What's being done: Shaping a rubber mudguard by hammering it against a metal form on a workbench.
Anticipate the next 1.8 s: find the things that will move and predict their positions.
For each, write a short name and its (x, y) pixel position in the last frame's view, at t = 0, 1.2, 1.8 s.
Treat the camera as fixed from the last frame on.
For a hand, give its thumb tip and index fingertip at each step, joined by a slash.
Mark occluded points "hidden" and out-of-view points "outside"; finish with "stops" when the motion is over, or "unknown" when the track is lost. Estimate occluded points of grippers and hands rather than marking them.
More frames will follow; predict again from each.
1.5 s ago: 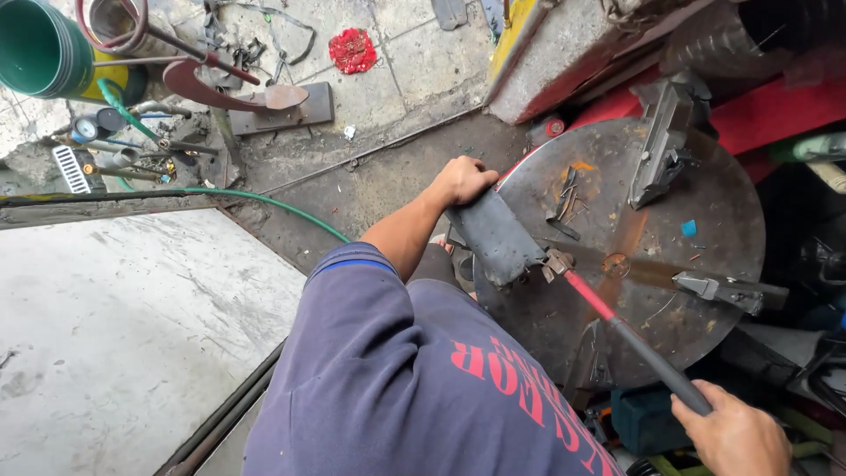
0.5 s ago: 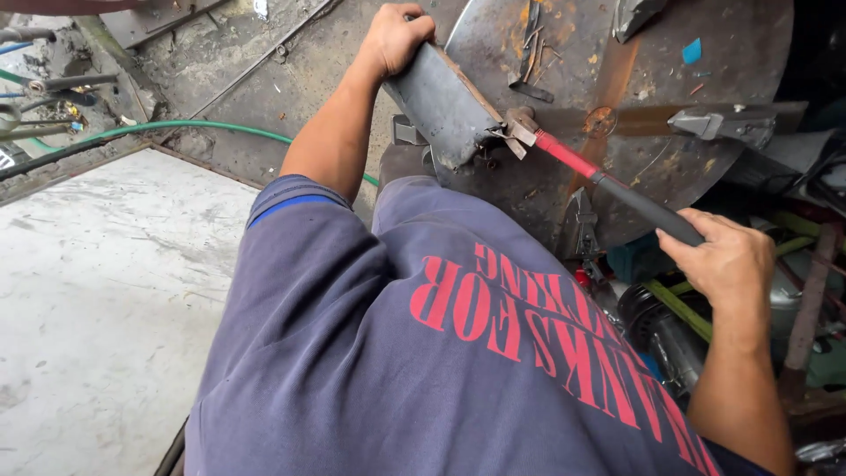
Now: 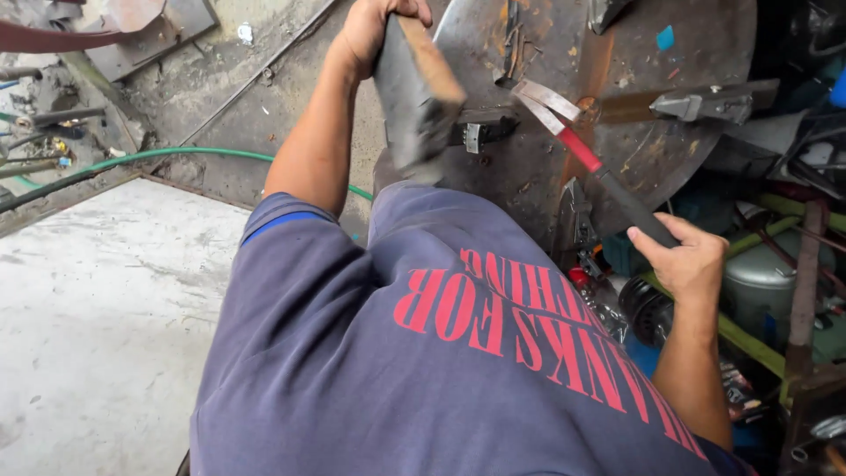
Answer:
rubber-covered wooden block: (416, 90) (557, 181) (563, 215)
claw hammer with red and black handle: (595, 165) (649, 172) (688, 192)
left hand: (418, 14)/(431, 23) (596, 105)/(586, 107) (613, 131)/(601, 142)
right hand: (635, 231)/(652, 217) (669, 245)/(691, 232) (707, 263)/(734, 253)

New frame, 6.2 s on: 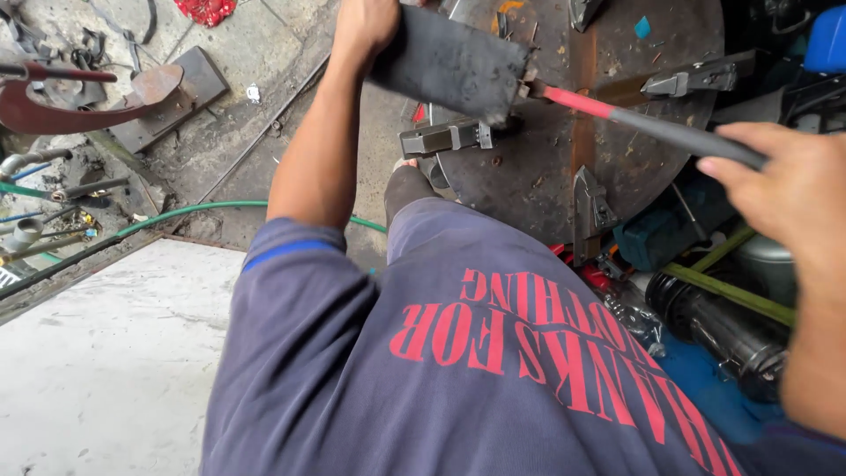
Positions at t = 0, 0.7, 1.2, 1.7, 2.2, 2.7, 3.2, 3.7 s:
rubber-covered wooden block: (447, 63) (464, 134) (467, 134) (464, 134) (448, 142) (459, 141) (470, 136) (424, 132)
claw hammer with red and black handle: (619, 115) (610, 175) (607, 183) (598, 185) (586, 181) (594, 172) (597, 170) (612, 153)
left hand: outside/(382, 7) (412, 50)/(407, 92) (413, 79)/(400, 89) (416, 76)/(403, 86) (409, 92)/(402, 89) (423, 84)/(414, 93) (447, 58)/(442, 77) (416, 66)/(430, 75)
right hand: (704, 161)/(723, 130) (693, 217)/(712, 191) (684, 232)/(719, 229) (667, 227)/(693, 222) (652, 214)/(667, 208) (655, 199)/(665, 187) (654, 194)/(668, 183) (659, 185)/(677, 190)

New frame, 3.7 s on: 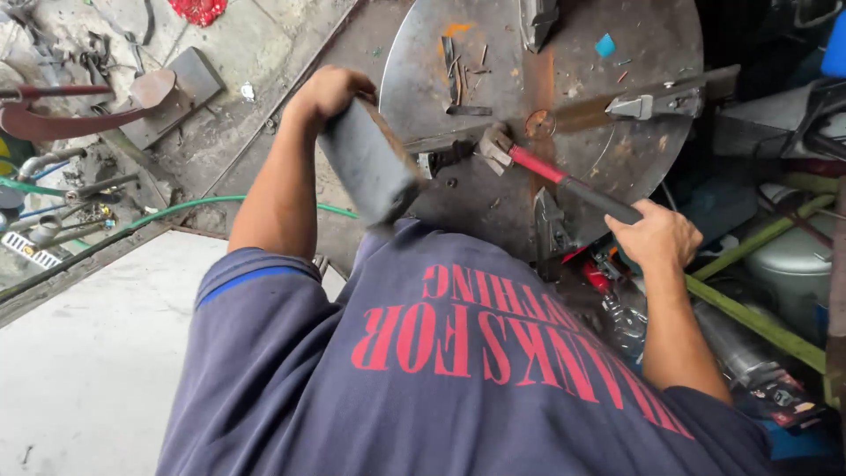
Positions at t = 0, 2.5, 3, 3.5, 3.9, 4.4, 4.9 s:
rubber-covered wooden block: (370, 159) (444, 139) (425, 131) (410, 126) (407, 148) (378, 165) (476, 191)
claw hammer with red and black handle: (564, 180) (570, 193) (576, 192) (551, 203) (550, 198) (580, 217) (615, 153)
left hand: (357, 97)/(376, 102) (377, 117)/(381, 103) unknown
right hand: (607, 217)/(628, 221) (615, 247)/(646, 235) (615, 251)/(650, 235) (596, 256)/(625, 239) (602, 254)/(633, 238) (628, 256)/(658, 261) (660, 212)/(699, 212)

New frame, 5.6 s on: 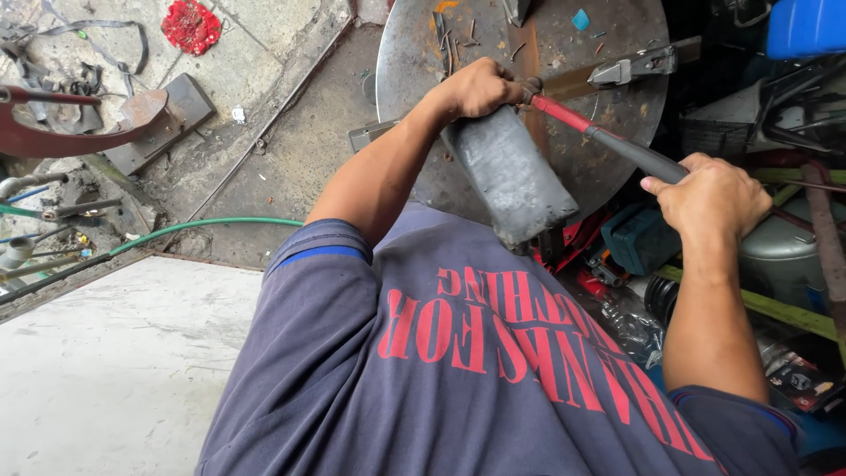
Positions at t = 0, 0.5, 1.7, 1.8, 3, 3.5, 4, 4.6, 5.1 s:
rubber-covered wooden block: (509, 172) (479, 79) (417, 63) (407, 70) (401, 52) (398, 53) (399, 52) (409, 61) (405, 56)
claw hammer with red and black handle: (592, 130) (626, 163) (604, 191) (603, 194) (510, 140) (470, 132) (484, 106) (493, 116) (493, 115)
left hand: (533, 93)/(505, 103) (461, 18)/(465, 33) (383, 49)/(393, 63) (373, 50)/(382, 63) (400, 87)/(375, 41) (400, 91)/(384, 56) (402, 91)/(385, 62) (400, 84)/(383, 71) (398, 83)/(383, 71)
right hand: (645, 180)/(683, 172) (670, 215)/(707, 208) (577, 254)/(586, 251) (572, 250)/(579, 243) (496, 130)/(499, 100) (458, 126)/(458, 76) (472, 107)/(479, 78) (492, 110)/(491, 75) (486, 115)/(478, 76)

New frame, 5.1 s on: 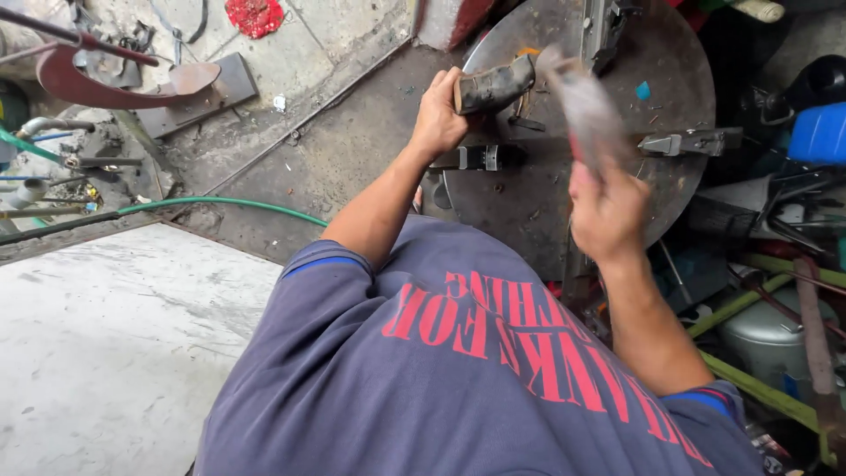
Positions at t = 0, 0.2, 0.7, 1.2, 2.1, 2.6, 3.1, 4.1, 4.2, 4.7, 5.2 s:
rubber-covered wooden block: (494, 87) (496, 102) (504, 93) (467, 68) (489, 137) (511, 153) (483, 120) (478, 124) (475, 120) (472, 98) (449, 112)
claw hammer with red and black handle: (588, 159) (611, 157) (612, 162) (636, 192) (739, 258) (673, 255) (659, 232) (616, 270) (607, 269) (603, 259) (608, 235)
left hand: (480, 110)/(470, 96) (477, 115)/(472, 95) (477, 112)/(474, 91) (442, 45)/(474, 31) (483, 137)/(492, 86) (508, 176)/(501, 119) (488, 118)/(479, 61) (430, 52)/(495, 84) (430, 48)/(495, 80) (408, 49)/(473, 75) (393, 47)/(464, 64)
right hand: (584, 158)/(580, 121) (621, 127)/(628, 98) (611, 138)/(617, 111) (642, 169)/(626, 151) (750, 263)/(722, 202) (668, 211)/(666, 211) (650, 184)/(649, 194) (608, 222)/(615, 229) (601, 225)/(604, 230) (611, 220)/(624, 216) (606, 195)/(594, 199)

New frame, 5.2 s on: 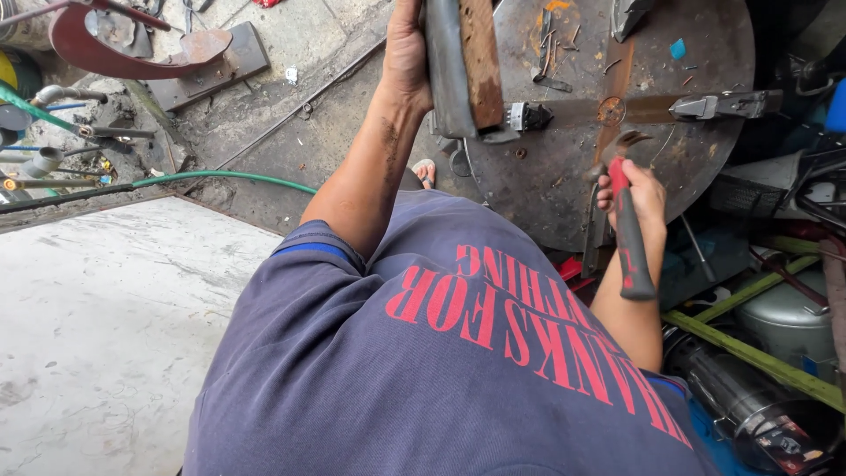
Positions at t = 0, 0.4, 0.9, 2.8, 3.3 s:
rubber-covered wooden block: (464, 63) (438, 84) (482, 86) (482, 74) (504, 96)
claw hammer with red and black handle: (624, 205) (638, 204) (687, 163) (752, 68) (677, 70)
left hand: outside/(481, 11) outside (454, 12)/(506, 36) outside/(493, 32) (496, 15)/(527, 71)
right hand: (623, 163)/(610, 168) (618, 170)/(608, 163) (634, 141)/(621, 155) outside/(791, 35) (743, 33)/(671, 19)

